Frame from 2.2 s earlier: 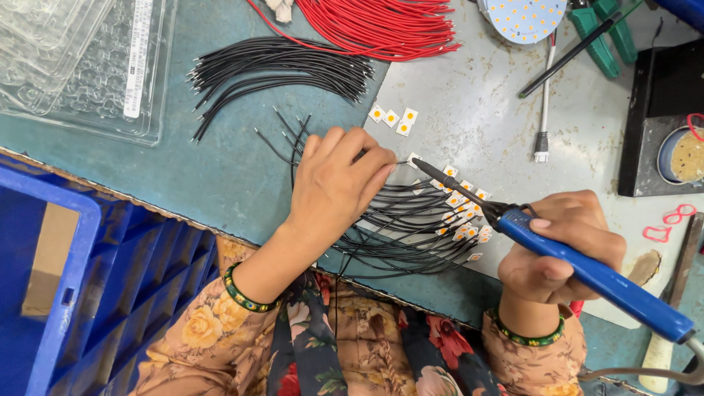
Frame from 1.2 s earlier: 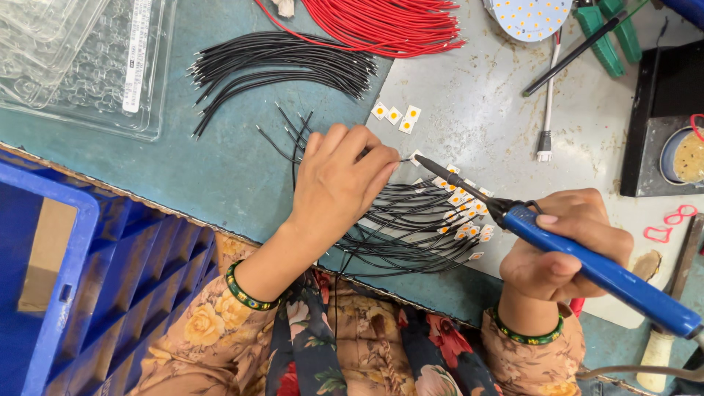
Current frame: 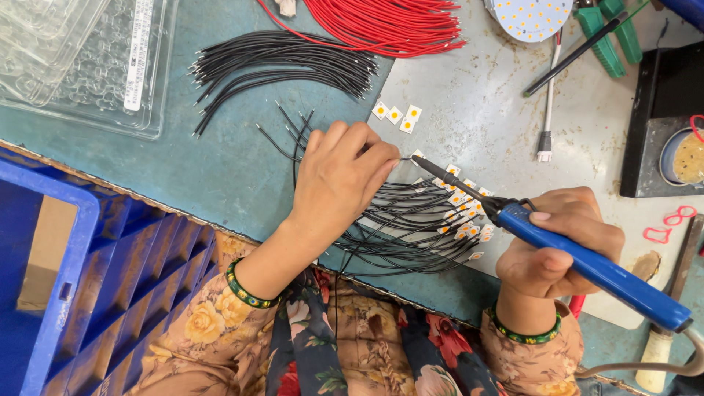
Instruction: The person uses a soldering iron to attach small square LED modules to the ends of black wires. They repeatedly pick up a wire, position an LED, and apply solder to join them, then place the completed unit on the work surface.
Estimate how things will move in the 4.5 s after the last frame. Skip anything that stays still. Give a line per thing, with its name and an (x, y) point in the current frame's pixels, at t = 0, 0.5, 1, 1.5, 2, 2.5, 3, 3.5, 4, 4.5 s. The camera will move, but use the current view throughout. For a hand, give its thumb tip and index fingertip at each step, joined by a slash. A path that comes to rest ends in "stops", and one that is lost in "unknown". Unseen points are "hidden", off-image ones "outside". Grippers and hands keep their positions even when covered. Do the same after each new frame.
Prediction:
blue soldering iron: (528, 224) (524, 224) (524, 224) (521, 225) (498, 240) (569, 250) (601, 238) (635, 237) (646, 229) outside
black wire: (364, 150) (365, 150) (367, 149) (369, 148) (371, 149) (370, 148) (373, 161) hidden hidden hidden
small square LED module: (418, 157) (418, 157) (418, 157) (418, 157) (418, 157) (416, 157) (419, 177) (420, 180) (420, 180) hidden
small square LED module: (414, 112) (414, 112) (414, 112) (414, 112) (414, 112) (414, 112) (414, 112) (419, 117) (438, 130) (438, 130)
small square LED module: (408, 124) (408, 124) (408, 124) (408, 124) (408, 124) (408, 124) (408, 124) (404, 128) (417, 139) (417, 139)
left hand: (395, 163)/(393, 157) (393, 164)/(395, 157) (395, 163)/(394, 157) (395, 164)/(394, 156) (394, 164)/(393, 156) (395, 163)/(394, 155) (406, 180)/(405, 166) (406, 133)/(424, 112) (359, 97)/(363, 71) (407, 130)/(413, 113)
right hand: (556, 266)/(558, 224) (551, 262)/(556, 222) (549, 266)/(556, 226) (549, 261)/(554, 223) (505, 265)/(517, 233) (616, 300)/(621, 260) (652, 283)/(638, 246) (693, 288)/(666, 241) (702, 283)/(662, 231) outside

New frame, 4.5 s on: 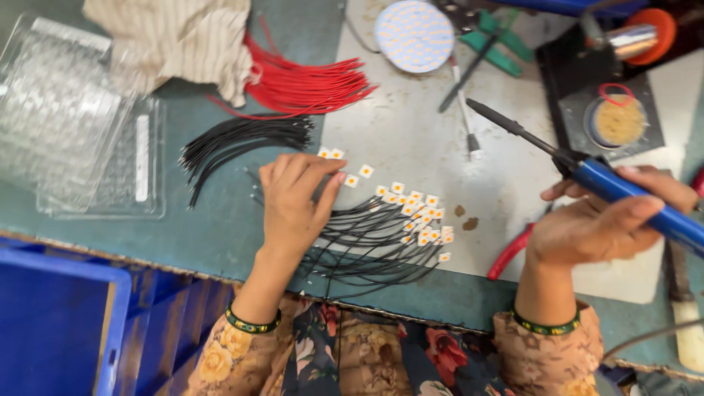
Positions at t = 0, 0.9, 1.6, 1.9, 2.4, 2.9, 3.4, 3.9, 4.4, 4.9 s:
blue soldering iron: (600, 179) (515, 141) (541, 139) (560, 152) (494, 194) (486, 193) (484, 194) (467, 214) (468, 209) (455, 214)
left hand: (343, 177)/(341, 165) (338, 169)/(336, 161) (333, 166)/(331, 161) (331, 167)/(328, 160) (333, 171)/(329, 164) stops
right hand: (663, 202)/(637, 176) (528, 127)/(530, 114) (592, 141)/(560, 130) (626, 141)/(567, 144) (526, 205)/(519, 179) (515, 207)/(514, 178) (511, 207)/(513, 180) (484, 238)/(498, 205) (492, 232)/(504, 194) (472, 237)/(484, 202)

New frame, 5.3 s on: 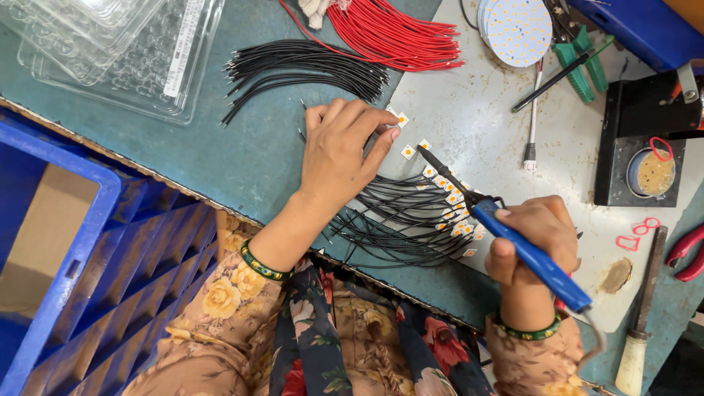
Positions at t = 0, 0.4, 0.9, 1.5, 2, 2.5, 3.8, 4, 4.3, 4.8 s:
blue soldering iron: (493, 217) (556, 221) (494, 217) (484, 212) (590, 209) (633, 199) (701, 222) outside (698, 214) (697, 213)
left hand: (395, 132)/(393, 123) (396, 131)/(394, 122) (398, 129)/(396, 122) (398, 130)/(396, 123) (398, 127)/(397, 120) (409, 126)/(408, 118) outside outside (669, 61)/(675, 48) (691, 71)/(697, 60)
right hand: (501, 239)/(515, 218) (580, 262)/(591, 225) (494, 239)/(514, 218) (487, 224)/(504, 211) (647, 238)/(620, 208) (687, 196)/(647, 190) outside outside outside outside

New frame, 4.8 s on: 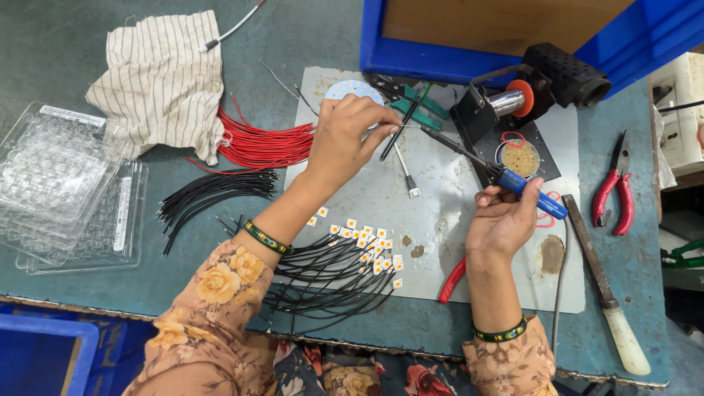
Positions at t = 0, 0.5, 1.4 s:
blue soldering iron: (513, 183) (510, 186) (492, 193)
thin silver solder wire: (330, 119) (323, 121) (307, 129)
left hand: (396, 128)/(394, 124) (392, 129)/(389, 123) (335, 225)/(326, 217)
right hand: (551, 175)/(522, 169) (547, 179)/(518, 175) (534, 182)/(500, 180)

